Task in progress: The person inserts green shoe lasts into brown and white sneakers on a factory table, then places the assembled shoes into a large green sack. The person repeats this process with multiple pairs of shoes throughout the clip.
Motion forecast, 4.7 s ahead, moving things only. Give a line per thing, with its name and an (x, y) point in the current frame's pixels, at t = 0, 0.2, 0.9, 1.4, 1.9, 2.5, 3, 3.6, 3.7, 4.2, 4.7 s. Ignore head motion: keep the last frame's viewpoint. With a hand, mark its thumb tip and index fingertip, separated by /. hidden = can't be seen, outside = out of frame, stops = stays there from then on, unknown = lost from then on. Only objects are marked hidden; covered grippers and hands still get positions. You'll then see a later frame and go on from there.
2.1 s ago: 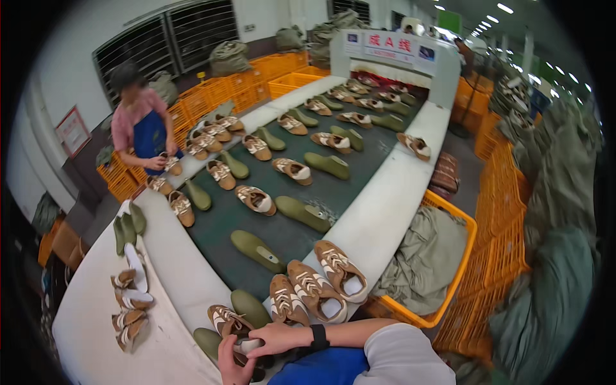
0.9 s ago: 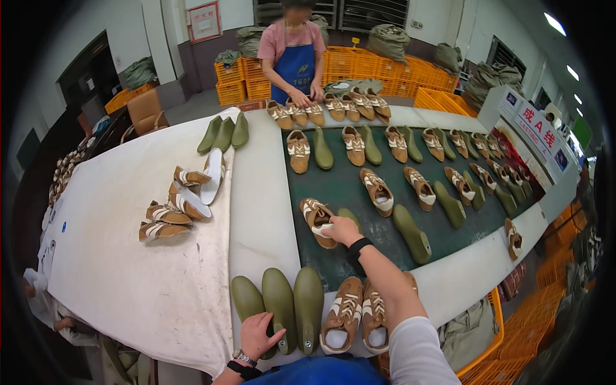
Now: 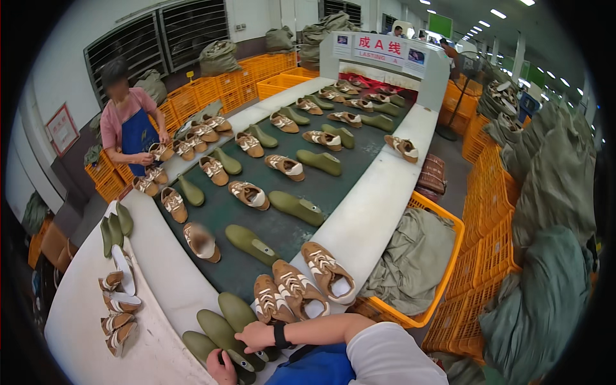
left hand: (224, 353)/(220, 350) (231, 352)/(221, 345) (241, 346)/(230, 341) (240, 346)/(229, 341) (241, 346)/(228, 343) (240, 345)/(228, 343) (240, 345)/(228, 343) (241, 345)/(229, 344) (241, 346)/(229, 344) (241, 346)/(229, 344) (247, 345)/(229, 341)
right hand: (249, 351)/(241, 339) (248, 346)/(242, 337) (258, 341)/(250, 328) stops

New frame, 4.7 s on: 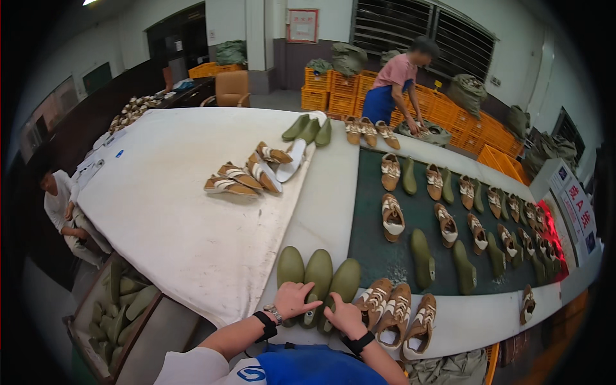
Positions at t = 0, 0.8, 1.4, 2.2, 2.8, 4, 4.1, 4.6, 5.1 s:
green shoe last: (343, 288) (348, 291) (367, 245) (376, 253) stops
brown and white sneaker: (372, 302) (372, 302) (372, 302) (364, 307) (375, 306) (355, 313) stops
left hand: (319, 302)/(311, 286) (317, 303)/(310, 286) (315, 302)/(308, 286) (309, 298)/(305, 281) (350, 306)/(355, 292) (321, 298)/(316, 281) (305, 290)/(295, 275) (297, 292)/(285, 286) (297, 292)/(285, 286)
right hand: (325, 308)/(333, 294) (355, 295)/(356, 282) (364, 266)/(363, 254) (336, 340)/(343, 336) (338, 344)/(343, 335) (346, 343)/(349, 335) (346, 342)/(349, 336) (343, 340)/(350, 335) (341, 339)/(348, 333)

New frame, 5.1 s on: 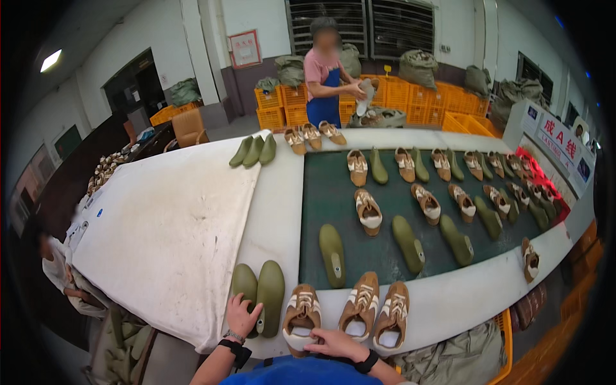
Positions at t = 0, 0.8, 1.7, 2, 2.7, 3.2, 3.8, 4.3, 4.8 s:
brown and white sneaker: (302, 319) (309, 311) (316, 216) (311, 209) (322, 216) stops
brown and white sneaker: (360, 306) (360, 306) (360, 306) (360, 306) (360, 306) (360, 306) (320, 319) (306, 319) (304, 314)
brown and white sneaker: (392, 316) (392, 316) (392, 316) (392, 316) (392, 316) (379, 312) (351, 324) (338, 317) (344, 317)
left hand: (260, 306)/(249, 303) (260, 307)/(250, 304) (262, 313)/(251, 309) (262, 316)/(251, 311) (258, 308)/(249, 305) (265, 310)/(258, 292) (304, 347)/(314, 337) (283, 325)/(294, 312) (263, 314)/(260, 295)
right hand: (304, 346)/(314, 339) (314, 351)/(322, 342) (320, 240)/(322, 228) (313, 238)/(314, 224) (361, 277)/(357, 265) (379, 328)/(381, 307) (350, 342)/(361, 328) (332, 328)/(339, 313) (313, 331)/(316, 318)

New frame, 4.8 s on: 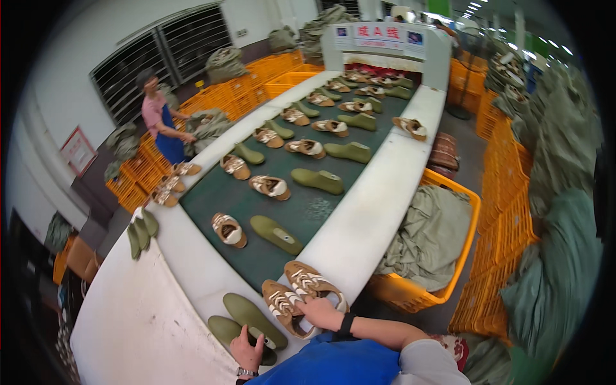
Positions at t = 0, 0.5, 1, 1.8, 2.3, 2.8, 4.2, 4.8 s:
left hand: (264, 338)/(246, 328) (265, 333)/(250, 327) (266, 333)/(250, 327) (265, 333)/(251, 328) (267, 332)/(252, 327) (267, 331)/(254, 327) (263, 322)/(255, 322) (261, 316)/(248, 321)

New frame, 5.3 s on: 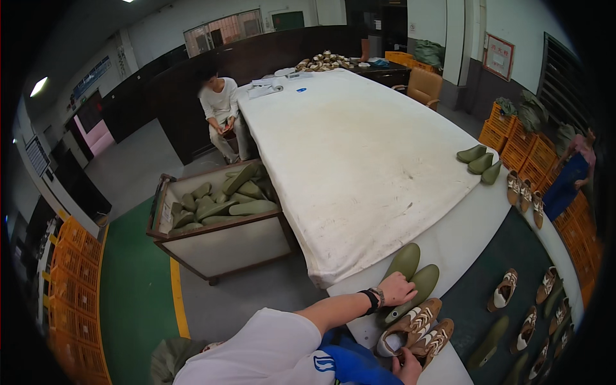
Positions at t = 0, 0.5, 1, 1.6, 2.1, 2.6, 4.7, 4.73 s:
large green woven sack: (175, 359) (175, 359) (175, 359) (175, 359) (175, 359) (175, 359) outside outside
left hand: (415, 293)/(407, 291) (403, 289)/(403, 287) (388, 297)/(402, 304) (394, 309)/(410, 310) (398, 315)/(414, 323) (207, 351)/(203, 365) (230, 376)/(239, 378) (230, 376)/(237, 377)
right hand: (396, 357)/(404, 349) (394, 360)/(403, 352) outside (231, 317)/(232, 315) (213, 300)/(215, 301) (202, 277)/(204, 278) (180, 347)/(179, 347) (177, 348)/(175, 347)

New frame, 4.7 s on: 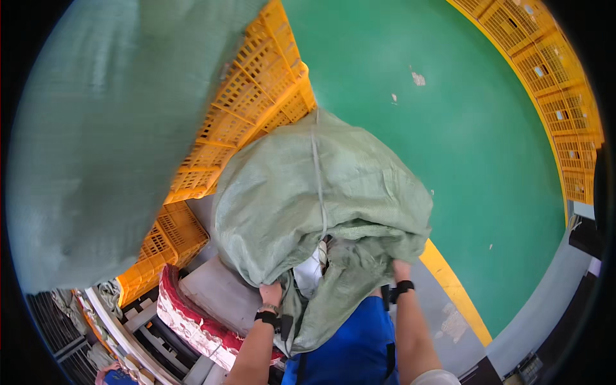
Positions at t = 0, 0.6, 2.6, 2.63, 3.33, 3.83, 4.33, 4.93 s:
large green woven sack: (321, 223) (385, 318) hidden hidden (64, 235) (68, 232) (58, 267) (61, 313)
left hand: (278, 280)/(273, 277) (278, 323)/(289, 310) unknown
right hand: (392, 250)/(399, 241) (549, 299)/(538, 279) (84, 364)/(81, 350) (77, 354)/(74, 340) (42, 225)/(43, 221) unknown

